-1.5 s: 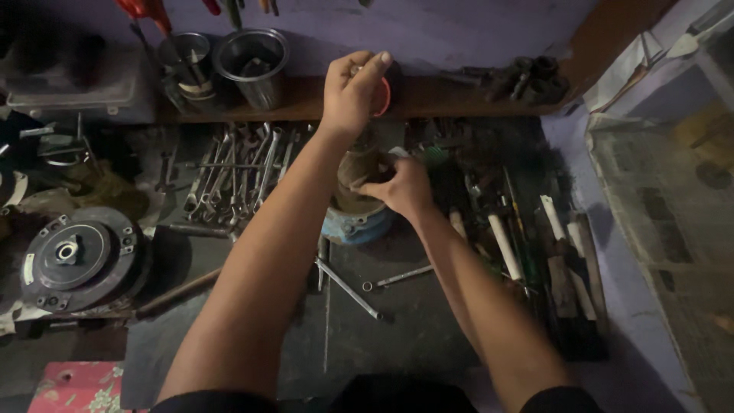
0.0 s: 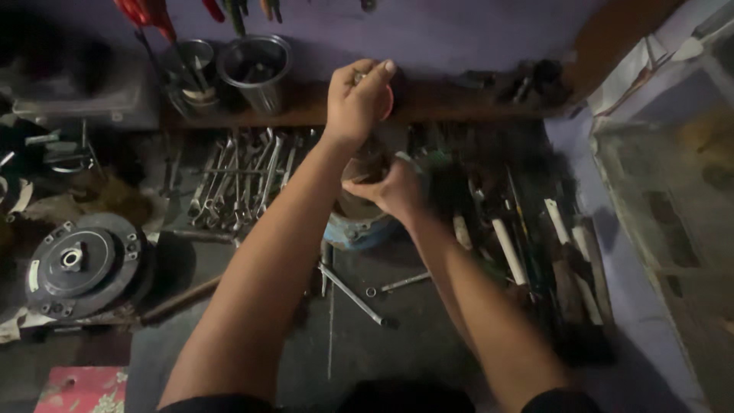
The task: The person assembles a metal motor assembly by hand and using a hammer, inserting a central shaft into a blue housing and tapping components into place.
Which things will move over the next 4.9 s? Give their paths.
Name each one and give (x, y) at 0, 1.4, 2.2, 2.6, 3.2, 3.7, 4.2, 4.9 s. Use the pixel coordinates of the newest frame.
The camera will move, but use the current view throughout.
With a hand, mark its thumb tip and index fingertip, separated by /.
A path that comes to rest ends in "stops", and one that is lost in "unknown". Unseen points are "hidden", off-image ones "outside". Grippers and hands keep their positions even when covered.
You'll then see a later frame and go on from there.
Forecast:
left hand: (387, 60)/(374, 89) (386, 73)/(381, 97) (386, 66)/(376, 93) (392, 68)/(376, 97) (387, 61)/(385, 91) (366, 135)/(379, 109) (393, 117)/(373, 92) (383, 129)/(359, 105)
right hand: (342, 181)/(362, 147) (339, 184)/(355, 153) (342, 190)/(356, 156) (338, 190)/(359, 153) (349, 186)/(365, 162) (341, 193)/(362, 155) (343, 192)/(365, 158) (343, 192)/(364, 161)

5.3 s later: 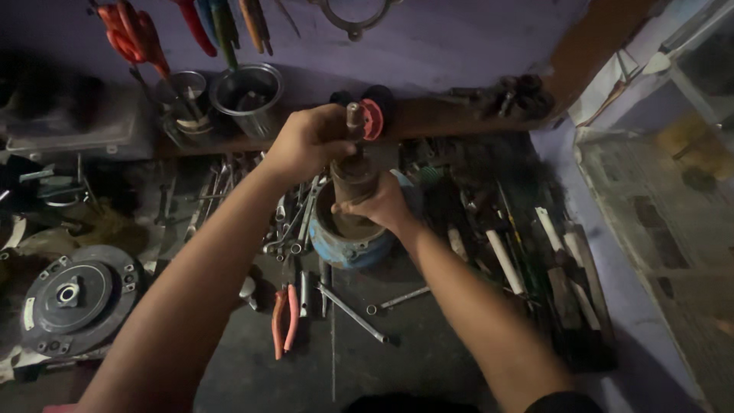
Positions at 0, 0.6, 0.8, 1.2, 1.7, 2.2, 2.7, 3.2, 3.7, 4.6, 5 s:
brown piece of sandpaper: (360, 195) (364, 199) (386, 193) (455, 235) (439, 239) hidden hidden hidden hidden hidden hidden
small dark wire brush: hidden hidden hidden hidden hidden (476, 267) (404, 230) (392, 244) (400, 234) (382, 248) (379, 251)
left hand: (352, 150)/(358, 122) (386, 86)/(376, 112) (380, 84)/(373, 117) (380, 90)/(367, 120) stops
right hand: (340, 204)/(347, 171) (338, 213)/(359, 165) (372, 212)/(385, 175) (448, 249)/(473, 206) (431, 250)/(440, 222) (485, 267)/(481, 255) (397, 233)/(399, 221) (380, 246)/(388, 239) (394, 233)/(398, 227) (374, 249)/(381, 236) (368, 253)/(379, 251)

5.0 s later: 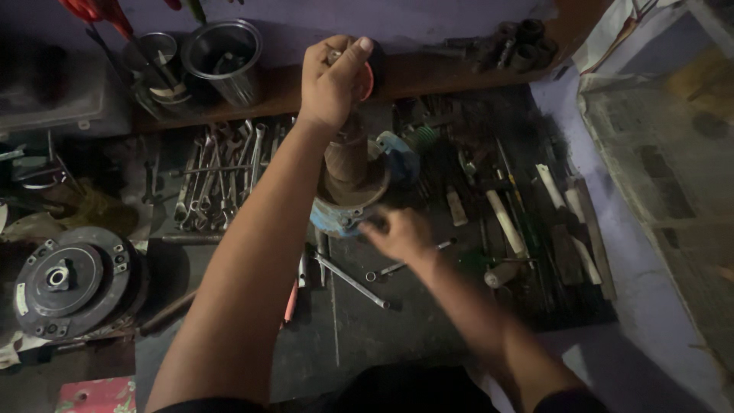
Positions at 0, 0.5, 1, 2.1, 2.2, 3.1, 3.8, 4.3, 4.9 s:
small dark wire brush: (374, 220) (357, 232) (371, 224) (386, 211) (372, 222) (374, 224) (372, 216) (377, 217) (386, 211)
right hand: (362, 223)/(374, 220) (356, 228)/(360, 228) (367, 221)/(371, 218) (377, 210)/(380, 210) (362, 219)/(369, 224) (367, 227)/(372, 210) (367, 223)/(369, 217) (373, 228)/(370, 220) (381, 213)/(379, 197)

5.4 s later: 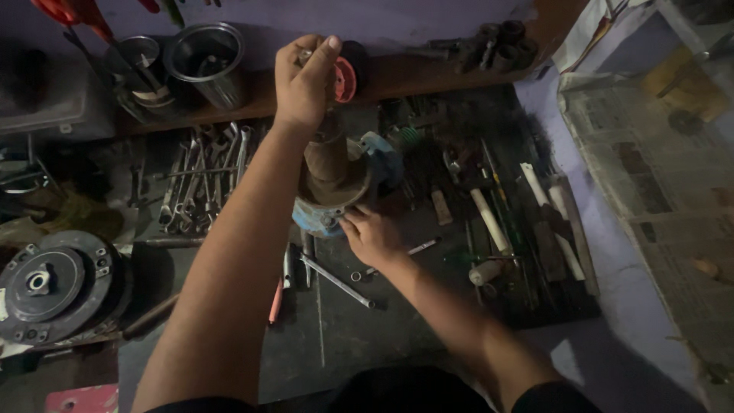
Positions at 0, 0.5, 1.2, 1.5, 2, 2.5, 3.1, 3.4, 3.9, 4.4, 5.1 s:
brown piece of sandpaper: hidden hidden hidden hidden hidden hidden hidden hidden hidden (411, 204) (398, 163)
small dark wire brush: (350, 219) (355, 218) (339, 225) (333, 226) (430, 166) (359, 152) (356, 155) (348, 158) (478, 161) hidden hidden
right hand: (343, 220)/(344, 214) (348, 225)/(349, 220) (336, 238)/(332, 220) (332, 245)/(319, 227) (423, 176)/(421, 164) (351, 149)/(352, 153) (366, 137)/(366, 143) (342, 158)/(349, 142) (475, 164)/(480, 157) (400, 226)/(399, 219) (401, 165)/(399, 148)

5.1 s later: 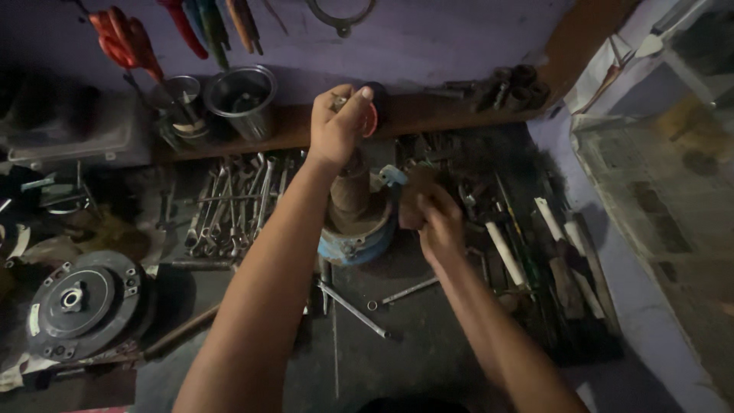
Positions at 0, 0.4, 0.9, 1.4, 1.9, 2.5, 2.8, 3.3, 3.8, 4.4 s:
brown piece of sandpaper: (417, 197) (354, 197) (360, 197) (371, 203) (421, 214) (420, 251) (422, 214) (364, 191) stops
right hand: (421, 199)/(418, 183) (342, 206)/(362, 163) (350, 210)/(364, 165) (368, 220)/(367, 169) (422, 215)/(421, 204) (418, 253)/(425, 237) (422, 218)/(430, 203) (357, 204)/(361, 174) (347, 201)/(358, 166) (347, 199)/(359, 168)

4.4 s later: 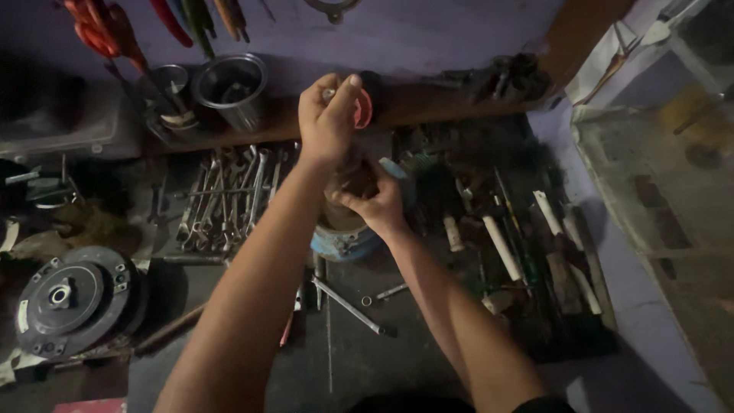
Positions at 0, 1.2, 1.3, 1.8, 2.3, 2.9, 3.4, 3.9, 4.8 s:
left hand: (353, 77)/(348, 105) (340, 137)/(346, 102) (336, 140)/(340, 106) (352, 143)/(338, 100) (358, 140)/(322, 111) (353, 146)/(321, 139) (359, 82)/(347, 115) stops
right hand: (335, 194)/(347, 162) (335, 200)/(351, 158) (334, 201)/(352, 157) (333, 199)/(348, 159) (331, 201)/(344, 166) (330, 202)/(344, 162) (329, 204)/(340, 168) (323, 204)/(341, 155) (323, 211)/(335, 154)

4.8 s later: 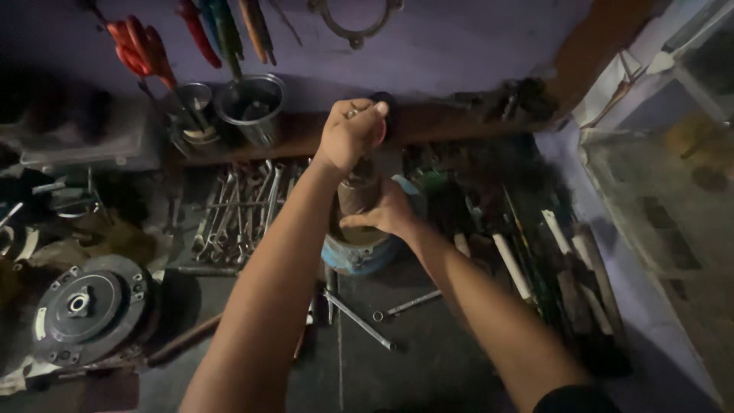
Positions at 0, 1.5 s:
right hand: (343, 224)/(356, 170) (334, 203)/(362, 149)

